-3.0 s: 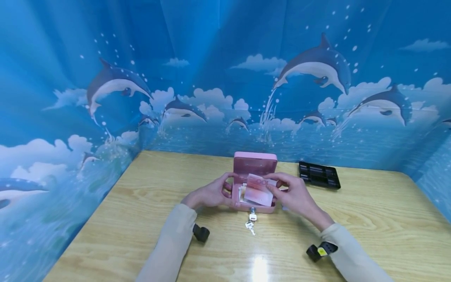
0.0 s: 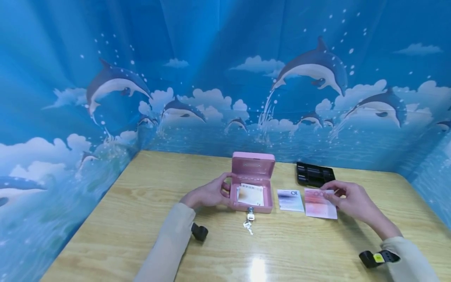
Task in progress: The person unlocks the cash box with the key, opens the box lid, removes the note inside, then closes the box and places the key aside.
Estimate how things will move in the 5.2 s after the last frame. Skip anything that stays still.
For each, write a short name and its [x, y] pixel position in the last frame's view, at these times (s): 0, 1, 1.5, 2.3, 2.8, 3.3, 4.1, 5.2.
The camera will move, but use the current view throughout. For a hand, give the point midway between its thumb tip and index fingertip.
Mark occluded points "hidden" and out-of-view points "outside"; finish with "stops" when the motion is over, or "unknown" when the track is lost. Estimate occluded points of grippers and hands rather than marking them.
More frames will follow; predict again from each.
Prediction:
right hand: [322, 194] [319, 199] [319, 199] [307, 192] [285, 192] [266, 192] [255, 192] [255, 196]

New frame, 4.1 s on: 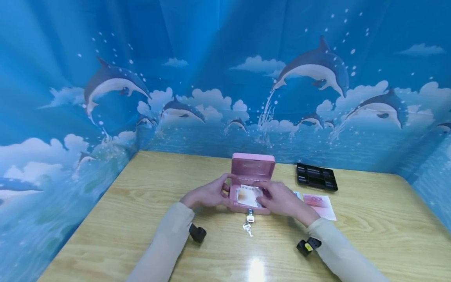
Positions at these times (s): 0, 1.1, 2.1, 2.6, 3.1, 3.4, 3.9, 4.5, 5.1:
folded cream and brown banknote: [250, 197] [252, 195] [254, 194] [260, 192] [265, 193] [269, 194] [281, 196] [292, 198] [308, 198]
right hand: [254, 193] [255, 198] [261, 191] [265, 184] [271, 185] [274, 186] [287, 187] [300, 188] [317, 188]

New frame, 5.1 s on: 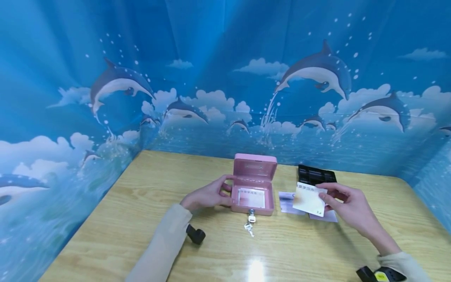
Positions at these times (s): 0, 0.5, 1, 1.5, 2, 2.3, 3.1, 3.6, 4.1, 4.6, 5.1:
folded cream and brown banknote: [309, 199] [321, 201] [334, 205] [346, 209] [352, 211] stops
right hand: [318, 189] [329, 191] [342, 195] [353, 200] [358, 200] [358, 200] [355, 205] [355, 205] [346, 198] [326, 195] [310, 194]

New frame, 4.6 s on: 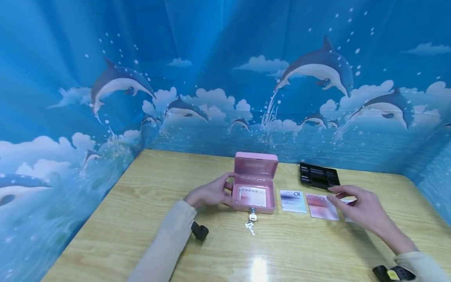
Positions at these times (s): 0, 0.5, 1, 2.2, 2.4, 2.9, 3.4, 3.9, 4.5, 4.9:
right hand: [328, 193] [312, 193] [296, 192] [269, 192] [267, 193] [260, 193] [257, 193] [260, 194] stops

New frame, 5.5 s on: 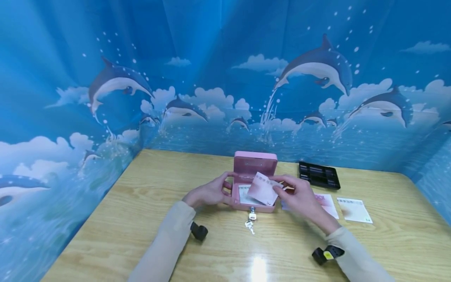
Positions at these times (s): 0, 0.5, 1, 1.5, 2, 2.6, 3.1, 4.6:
folded pale purple banknote: [264, 189] [273, 184] [291, 186] [314, 194] [333, 199] [356, 204] [377, 205] [388, 217]
right hand: [271, 183] [281, 178] [300, 179] [322, 183] [339, 187] [361, 192] [385, 191] [389, 207]

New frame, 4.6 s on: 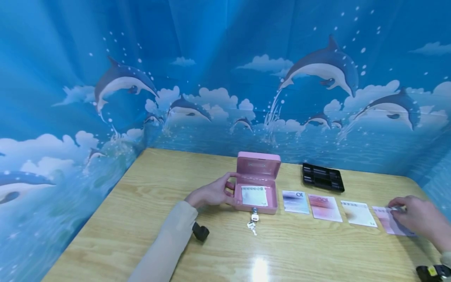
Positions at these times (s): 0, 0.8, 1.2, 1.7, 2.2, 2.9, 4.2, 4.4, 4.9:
folded pale green banknote: [254, 196] [254, 196] [254, 196] [254, 196] [254, 196] [254, 197] [257, 195] [258, 195] [263, 190]
right hand: [394, 211] [341, 197] [316, 196] [288, 198] [269, 195] [254, 189] [260, 192] [261, 192] [268, 185]

